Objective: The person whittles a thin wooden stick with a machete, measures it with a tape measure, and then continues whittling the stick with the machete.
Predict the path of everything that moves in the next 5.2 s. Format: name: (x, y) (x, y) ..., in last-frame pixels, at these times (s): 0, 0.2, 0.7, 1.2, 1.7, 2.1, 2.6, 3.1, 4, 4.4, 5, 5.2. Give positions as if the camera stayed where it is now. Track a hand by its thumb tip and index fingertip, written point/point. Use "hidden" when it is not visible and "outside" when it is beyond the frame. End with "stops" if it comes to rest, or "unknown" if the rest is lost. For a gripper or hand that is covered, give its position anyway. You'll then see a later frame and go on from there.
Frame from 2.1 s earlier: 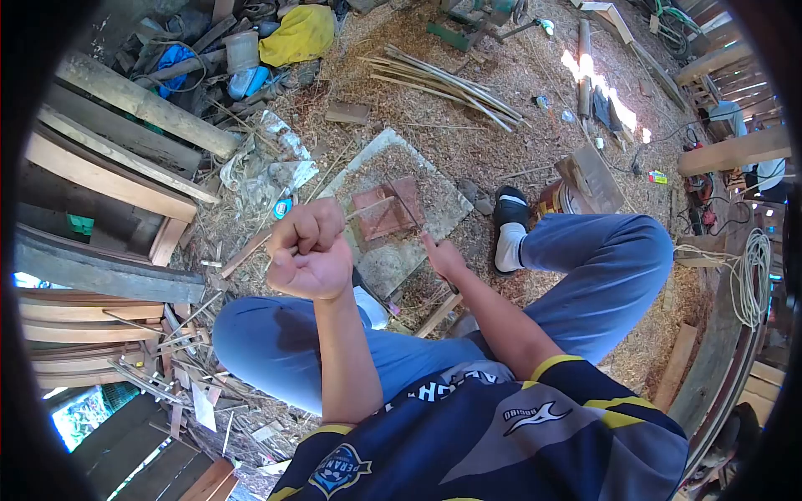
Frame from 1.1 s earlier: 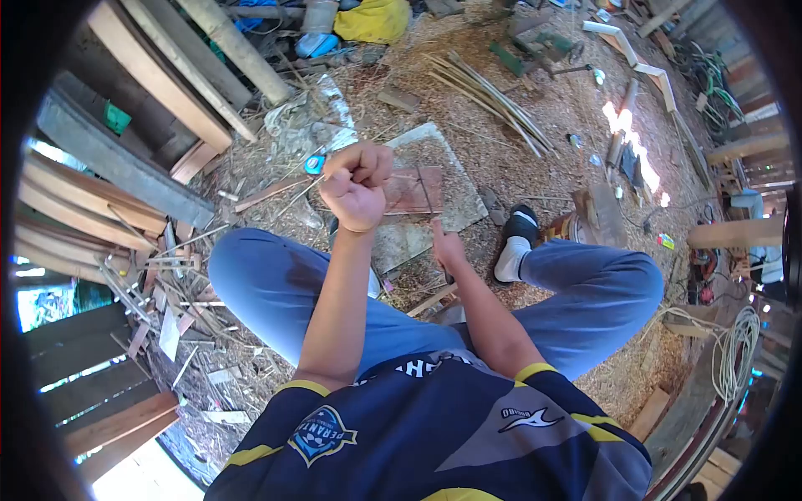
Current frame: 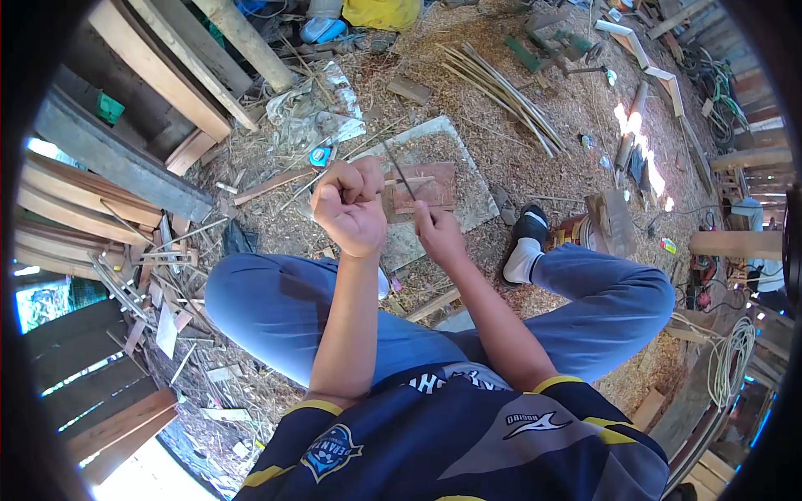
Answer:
thin wooden stick: (386, 183) (392, 179) (408, 175) (412, 175) (401, 177) (413, 170) (421, 166) (424, 161) (427, 152) (423, 154) stops
machete with black handle: (405, 183) (399, 177) (438, 199) (445, 202) (401, 175) (416, 179) (400, 172) (408, 177) (429, 179) (426, 185) (398, 173) (394, 167)
left hand: (322, 188)/(348, 201) (326, 182)/(357, 198) (346, 182)/(372, 197) (352, 180)/(375, 193) (330, 172)/(360, 184) (339, 169)/(370, 180) (346, 167)/(372, 177) (355, 161)/(378, 173) (365, 146)/(380, 158) (363, 149)/(378, 156) (365, 153)/(378, 159) (357, 153)/(371, 159)
right hand: (415, 205)/(417, 224) (416, 210)/(417, 219) (447, 223)/(451, 245) (453, 225)/(457, 248) (423, 204)/(424, 221) (435, 205)/(436, 223) (425, 207)/(427, 223) (432, 210)/(433, 225) (440, 204)/(441, 225) (436, 208)/(436, 223) (421, 211)/(422, 219) (418, 206)/(419, 222)

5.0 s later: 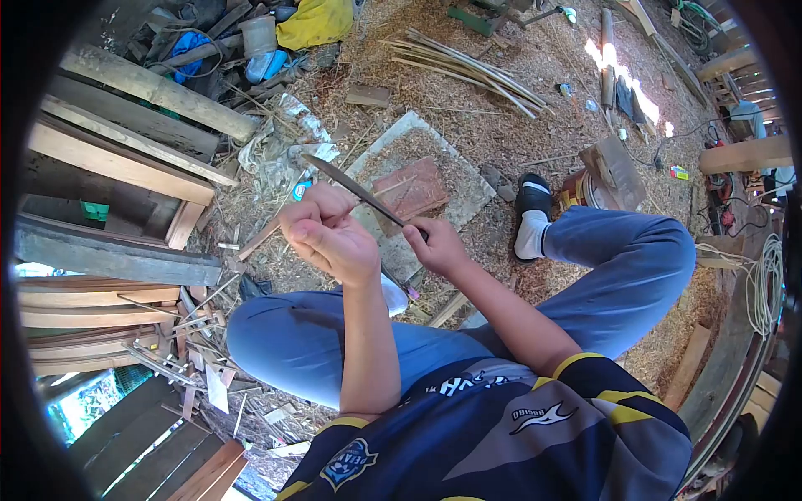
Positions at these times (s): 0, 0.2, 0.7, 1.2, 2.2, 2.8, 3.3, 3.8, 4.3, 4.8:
thin wooden stick: (358, 203) (360, 207) (370, 209) (370, 205) (368, 187) (360, 182) (363, 182) (380, 172) stops
machete with black handle: (368, 199) (360, 198) (367, 196) (405, 192) (429, 196) (430, 194) (376, 183) (403, 183) (403, 188) (402, 189)
left hand: (296, 233)/(320, 221) (288, 237)/(314, 224) (298, 238)/(323, 225) (305, 227)/(327, 221) (301, 211)/(324, 204) (283, 209)/(309, 190) (289, 199)/(326, 198) (312, 192)/(345, 195) (302, 185)/(337, 190) (301, 189)/(342, 191)
right hand: (402, 232)/(408, 236) (394, 232)/(404, 243) (400, 227)/(407, 238) (417, 215)/(423, 230) (440, 213)/(450, 234) (442, 210)/(449, 241) (405, 207)/(418, 227) (418, 204)/(423, 217) (424, 208)/(434, 227) (421, 212)/(426, 229)

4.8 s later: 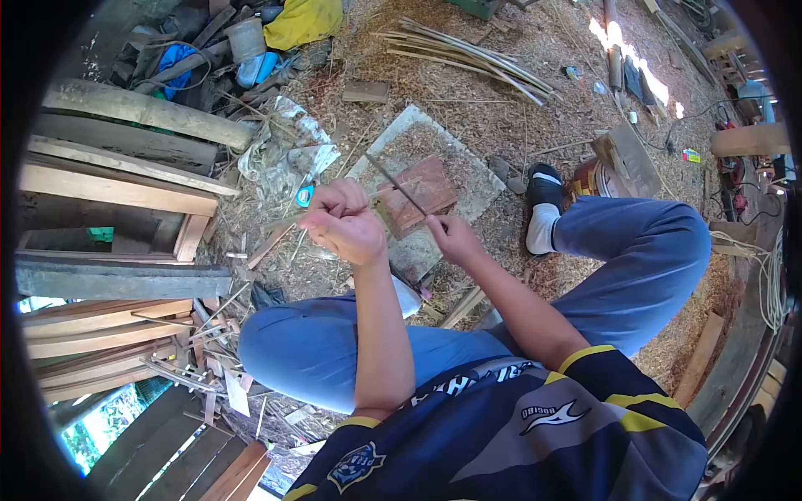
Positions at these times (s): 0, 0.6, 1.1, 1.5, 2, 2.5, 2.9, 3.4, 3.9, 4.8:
thin wooden stick: (371, 195) (369, 203) (358, 208) (355, 204) (358, 210) (365, 203) (355, 200) (344, 207) (342, 208) (259, 270)
machete with black handle: (406, 194) (439, 200) (441, 201) (421, 188) (423, 196) (425, 196) (435, 199) (426, 197) (438, 198) (429, 174)
left hand: (292, 225)/(338, 216) (289, 233)/(338, 222) (275, 245)/(331, 228) (287, 224)/(324, 207) (293, 230)/(329, 220) (302, 228)/(335, 215) (293, 220)/(321, 207) (283, 225)/(311, 214) (284, 219)/(308, 209) (198, 290)/(204, 281)
right hand: (427, 218)/(435, 233) (453, 219)/(464, 244) (454, 218)/(467, 240) (437, 211)/(446, 235) (435, 214)/(444, 228) (443, 218)/(449, 232) (445, 217)/(452, 235) (442, 218)/(450, 234) (450, 214)/(460, 233) (434, 204)/(450, 200)

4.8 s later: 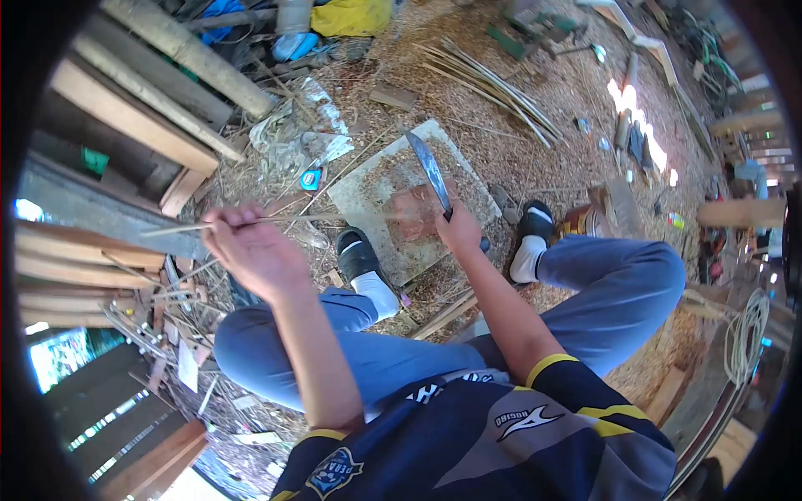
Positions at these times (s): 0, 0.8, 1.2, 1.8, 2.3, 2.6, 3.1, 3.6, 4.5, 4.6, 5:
thin wooden stick: (282, 219) (203, 234) (210, 227) (327, 149) (544, 139) (559, 139) (560, 133) (539, 123) (399, 130) (400, 151) (322, 153)
machete with black handle: (437, 185) (392, 175) stops
blue and pink tape measure: (311, 179) (311, 179) (310, 182) (395, 35) (656, 80) (673, 119) (647, 101) (611, 120) (479, 211) (479, 219) (474, 269)
left hand: (210, 222)/(219, 215) (188, 237)/(188, 231) (187, 230)/(188, 217) (305, 120)/(320, 102) (545, 143)/(553, 124) (555, 148)/(561, 127) (561, 139)/(566, 121) (541, 130)/(544, 113) (358, 74)/(364, 72) (338, 77)/(347, 75) (245, 102)/(264, 87)
right hand: (438, 213)/(452, 213) (322, 191)/(314, 178) (307, 190)/(301, 176) (380, 38)/outside (667, 80)/(699, 60) (678, 117)/(719, 113) (652, 108)/(692, 95) (613, 129)/(628, 57) (476, 228)/(472, 176) (475, 233)/(469, 184) (467, 283)/(459, 239)

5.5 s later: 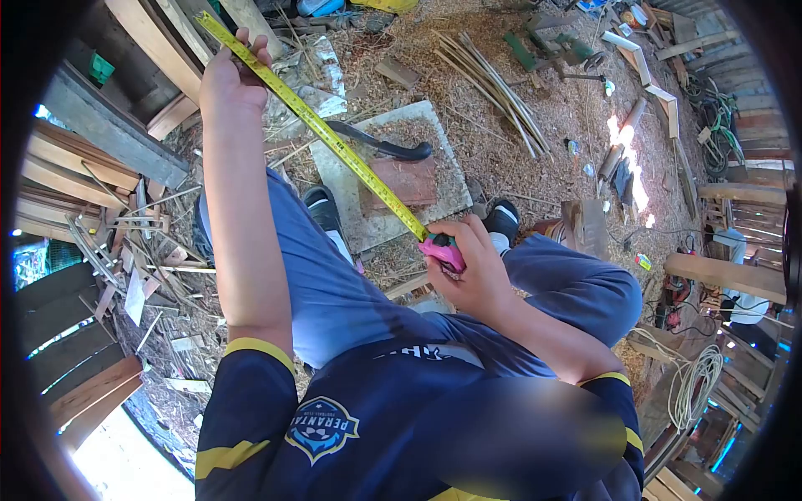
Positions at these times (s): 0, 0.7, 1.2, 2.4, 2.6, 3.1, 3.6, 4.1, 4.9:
thin wooden stick: (301, 119) (299, 135) (296, 142) hidden hidden (288, 139) (294, 121) (339, 115) (338, 118)
machete with black handle: (378, 145) (378, 145) (378, 145) (378, 145) (378, 145) (378, 145) (378, 145) (378, 145) (387, 129)
blue and pink tape measure: (444, 252) (455, 259) (450, 265) (453, 270) (454, 273) (465, 261) (466, 214) (458, 158) (453, 119)
left hand: (225, 45)/(244, 36) (215, 61)/(231, 54) (209, 70)/(224, 60) (203, 72)/(215, 66) (201, 75)/(213, 68) (190, 85)/(199, 81) (237, 64)/(236, 69) (304, 98)/(299, 100) (318, 105)/(308, 103)
right hand: (435, 261)/(438, 230) (445, 271)/(447, 240) (440, 276)/(441, 245) (443, 285)/(444, 252) (443, 287)/(445, 254) (453, 269)/(461, 241) (456, 216)/(464, 208) (454, 156)/(464, 153) (406, 157)/(411, 143)

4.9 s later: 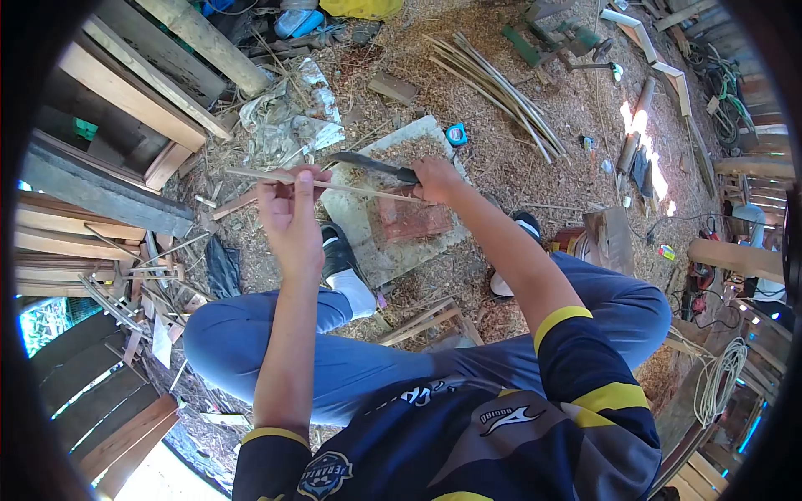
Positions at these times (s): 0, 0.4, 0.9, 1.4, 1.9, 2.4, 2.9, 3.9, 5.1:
thin wooden stick: (328, 185) (363, 224) (404, 262) (404, 257) (397, 241) (409, 246) (405, 243) (396, 243) (404, 249)
machete with black handle: (388, 169) (431, 180) (418, 231) (422, 229) (424, 225) (434, 219) (450, 225) (432, 221) (431, 212)
left hand: (302, 176)/(291, 172) (346, 206)/(342, 213) (384, 264)/(391, 268) (385, 255)/(395, 259) (368, 234)/(375, 245) (387, 239)/(388, 253) (376, 231)/(381, 245) (380, 225)/(382, 248) (386, 228)/(389, 254)
right hand: (415, 187)/(418, 170) (442, 238)/(451, 226) (432, 271)/(442, 273) (439, 256)/(443, 263) (443, 255)/(446, 261) (453, 252)/(457, 262) (464, 251)/(466, 258) (449, 249)/(451, 255) (447, 244)/(447, 246)

